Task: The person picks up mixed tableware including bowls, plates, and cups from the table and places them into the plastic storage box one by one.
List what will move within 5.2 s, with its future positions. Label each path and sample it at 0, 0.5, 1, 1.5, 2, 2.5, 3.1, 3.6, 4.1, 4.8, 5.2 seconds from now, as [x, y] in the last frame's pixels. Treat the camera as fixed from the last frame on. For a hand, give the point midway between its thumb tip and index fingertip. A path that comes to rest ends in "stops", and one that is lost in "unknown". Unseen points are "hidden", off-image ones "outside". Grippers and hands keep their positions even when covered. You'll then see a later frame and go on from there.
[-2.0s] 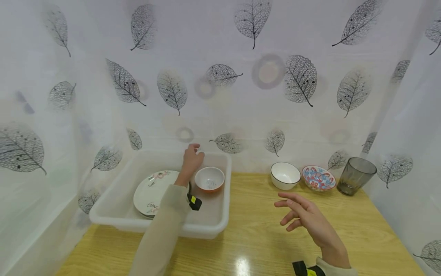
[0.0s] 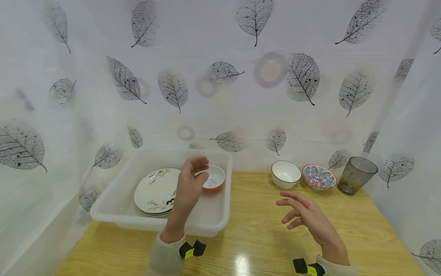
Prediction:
white bowl with dark rim: [286, 174] [286, 174] [286, 174] [286, 174] [286, 174] [286, 174] [286, 174] [285, 173] [285, 176] [284, 187] [285, 190]
left hand: [206, 166] [205, 172] [206, 175] [205, 175] [205, 174] [208, 177] [213, 182] [212, 183] [213, 183] stops
right hand: [283, 197] [287, 195] [294, 191] [300, 192] [297, 196] [294, 185] [292, 179] [294, 177] [296, 181] [294, 190] [294, 193]

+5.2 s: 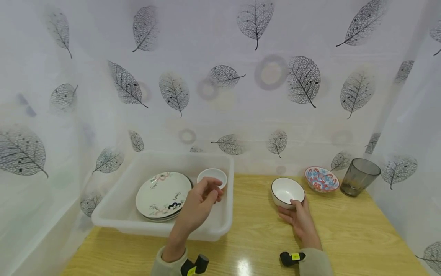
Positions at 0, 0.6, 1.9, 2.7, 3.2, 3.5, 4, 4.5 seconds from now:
white bowl with dark rim: [288, 192] [288, 194] [290, 186] [286, 187] [277, 197] [275, 203] [274, 212] [268, 212]
left hand: [219, 188] [220, 188] [225, 191] [243, 190] [256, 196] [257, 196] [260, 201] [257, 202]
right hand: [297, 196] [297, 199] [299, 190] [299, 186] [290, 192] [287, 196] [285, 200] [280, 200]

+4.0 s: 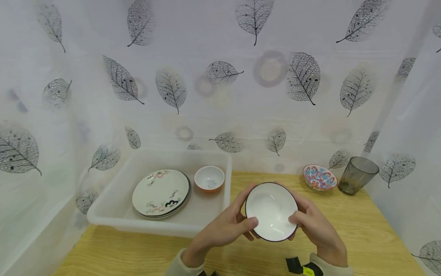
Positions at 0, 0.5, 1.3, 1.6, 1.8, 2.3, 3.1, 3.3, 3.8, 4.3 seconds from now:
white bowl with dark rim: [271, 212] [265, 212] [241, 182] [230, 163] [223, 157] [216, 158] [212, 161] [212, 162] [211, 166] [210, 167]
left hand: [257, 200] [254, 201] [231, 174] [221, 159] [215, 155] [210, 155] [205, 159] [204, 160] [204, 164] [203, 166]
right hand: [283, 200] [277, 200] [268, 190] [269, 191] [270, 192] [270, 189] [261, 190] [252, 192] [228, 202] [225, 206]

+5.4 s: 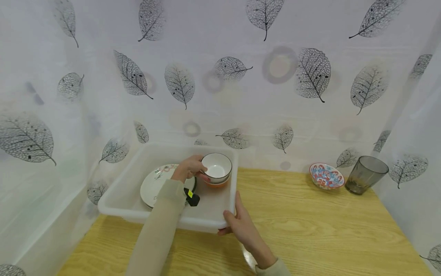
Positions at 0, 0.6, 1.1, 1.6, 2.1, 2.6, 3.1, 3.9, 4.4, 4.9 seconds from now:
left hand: [207, 167] [206, 168] [206, 168] [205, 168] [206, 166] [207, 165] [202, 155] [201, 151] [206, 148] [217, 139]
right hand: [230, 199] [230, 198] [230, 198] [229, 198] [229, 198] [228, 198] [228, 198] [230, 198] [246, 193] [254, 191]

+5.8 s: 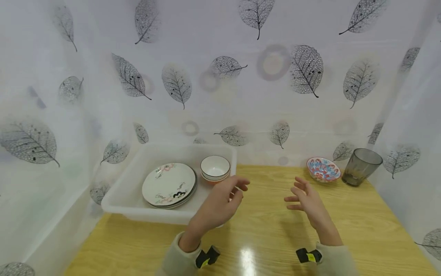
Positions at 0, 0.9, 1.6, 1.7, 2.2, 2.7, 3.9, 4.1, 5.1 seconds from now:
red and blue patterned bowl: [323, 170] [323, 170] [323, 170] [323, 170] [323, 171] [323, 171] [321, 180] [320, 182] [318, 187]
left hand: [245, 187] [248, 204] [259, 214] [259, 215] [259, 218] [259, 218] [260, 217] [260, 218] [256, 208]
right hand: [294, 182] [328, 191] [326, 182] [324, 180] [328, 179] [330, 179] [331, 187] [330, 189] [327, 194]

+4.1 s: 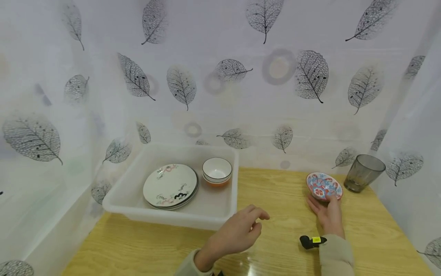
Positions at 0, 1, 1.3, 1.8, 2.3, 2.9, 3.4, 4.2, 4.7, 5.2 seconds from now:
red and blue patterned bowl: [324, 187] [322, 193] [319, 192] [316, 194] [312, 187] [291, 178] [282, 187] [273, 191] [256, 188] [241, 180]
left hand: [264, 223] [261, 212] [260, 202] [262, 192] [263, 191] [264, 181] [263, 179] [259, 185] [242, 177] [235, 165]
right hand: [333, 194] [330, 199] [328, 199] [327, 199] [322, 191] [303, 178] unknown

